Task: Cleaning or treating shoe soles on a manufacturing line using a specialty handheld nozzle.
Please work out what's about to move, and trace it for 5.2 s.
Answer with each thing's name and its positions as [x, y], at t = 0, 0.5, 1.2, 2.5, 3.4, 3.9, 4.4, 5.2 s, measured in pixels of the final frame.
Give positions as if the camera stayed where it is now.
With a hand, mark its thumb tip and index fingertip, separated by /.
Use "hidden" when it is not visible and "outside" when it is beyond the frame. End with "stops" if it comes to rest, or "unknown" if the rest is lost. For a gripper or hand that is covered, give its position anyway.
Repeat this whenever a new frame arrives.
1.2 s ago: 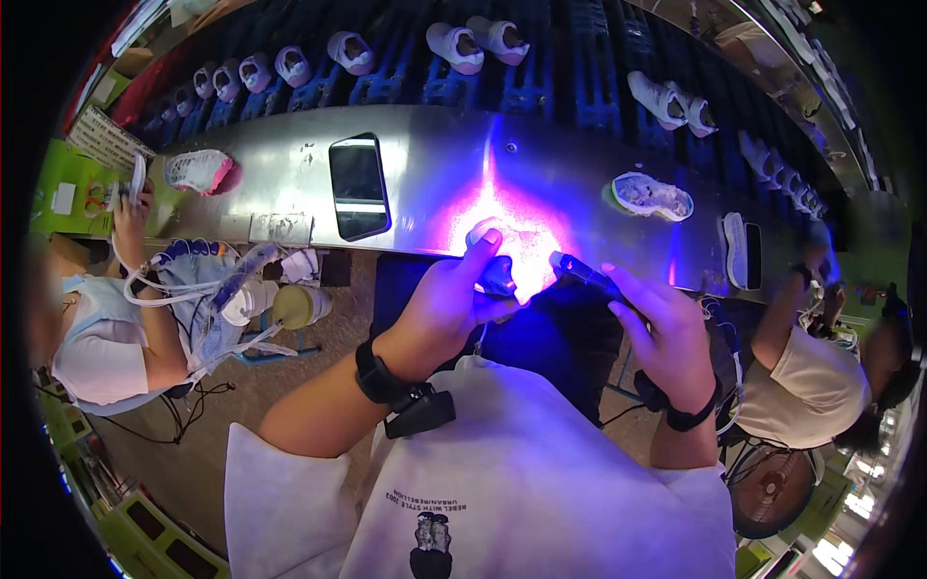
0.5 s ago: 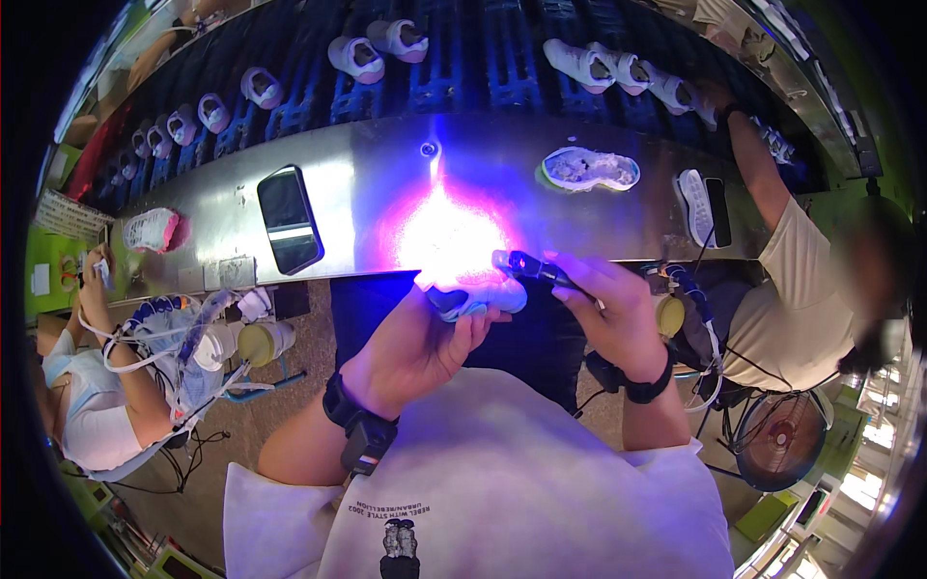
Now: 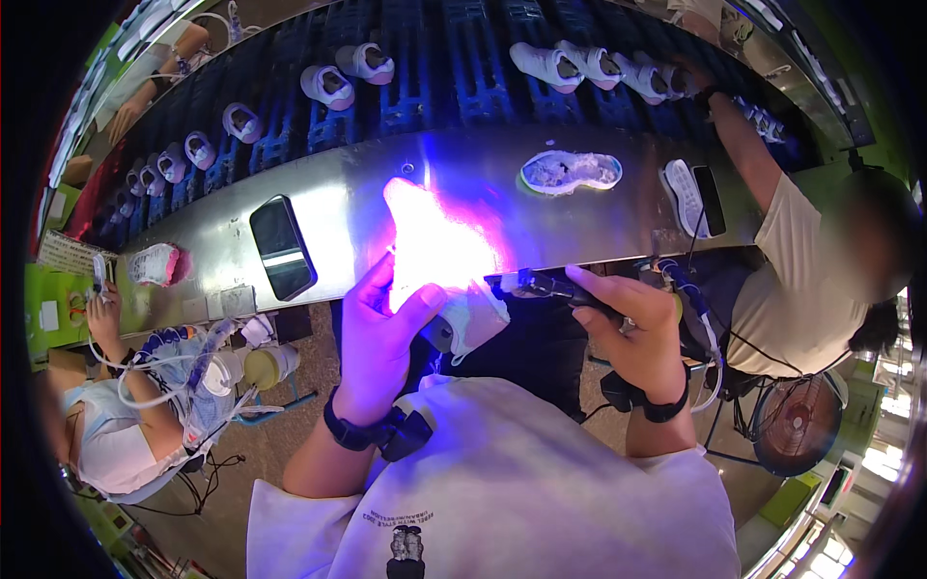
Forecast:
black handheld nozzle: [547, 287] [526, 308] [549, 298] [606, 237] [606, 244] [604, 273] [576, 279] [593, 297]
white sneaker with pink heel: [442, 268] [420, 281] [421, 267] hidden [261, 115] stops
white sneaker with pink heel: [365, 62] [365, 62] [365, 62] [365, 62] [460, 197] [534, 288] [532, 306] [559, 271]
left hand: [437, 290]/[429, 247] [429, 305]/[399, 250] [422, 306]/[407, 246] [284, 102]/[265, 97] [434, 250]/[442, 197] [481, 295]/[493, 242] [480, 319]/[511, 304] [489, 290]/[528, 252]
right hand: [577, 314]/[572, 266] [552, 334]/[535, 290] [570, 323]/[561, 282] [599, 264]/[604, 237] [602, 271]/[610, 227] [607, 302]/[605, 253] [589, 307]/[585, 257] [601, 328]/[590, 287]

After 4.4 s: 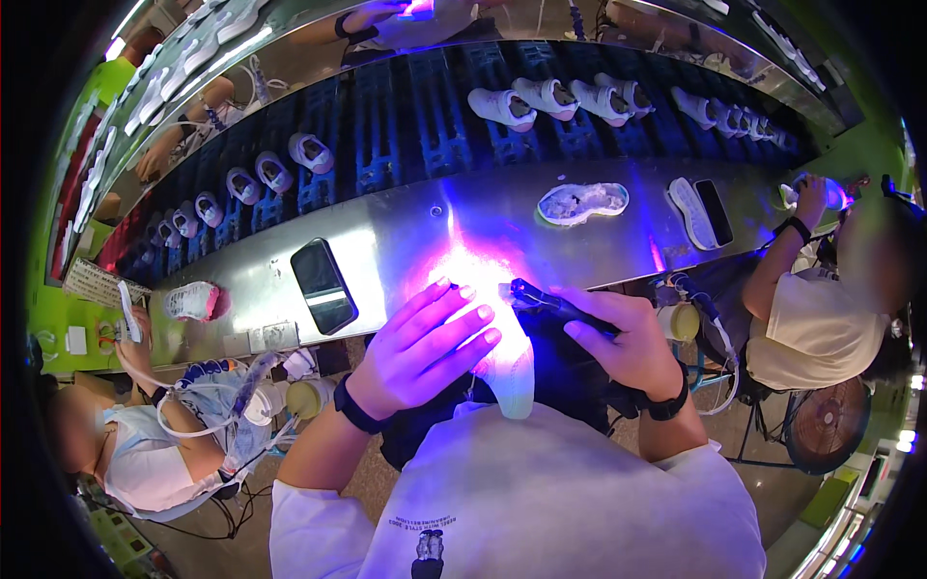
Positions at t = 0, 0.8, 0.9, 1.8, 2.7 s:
black handheld nozzle: [553, 304] [579, 318] [577, 323] [563, 311] [551, 312]
white sneaker with pink heel: [492, 333] [521, 301] [517, 301] [480, 312] [470, 314]
left hand: [469, 347]/[492, 332] [479, 321]/[507, 285] [477, 322]/[503, 283] [472, 345]/[478, 292] [490, 329]/[492, 314]
right hand: [570, 328]/[558, 283] [589, 346]/[575, 309] [589, 350]/[574, 314] [586, 333]/[569, 297] [556, 336]/[545, 299]

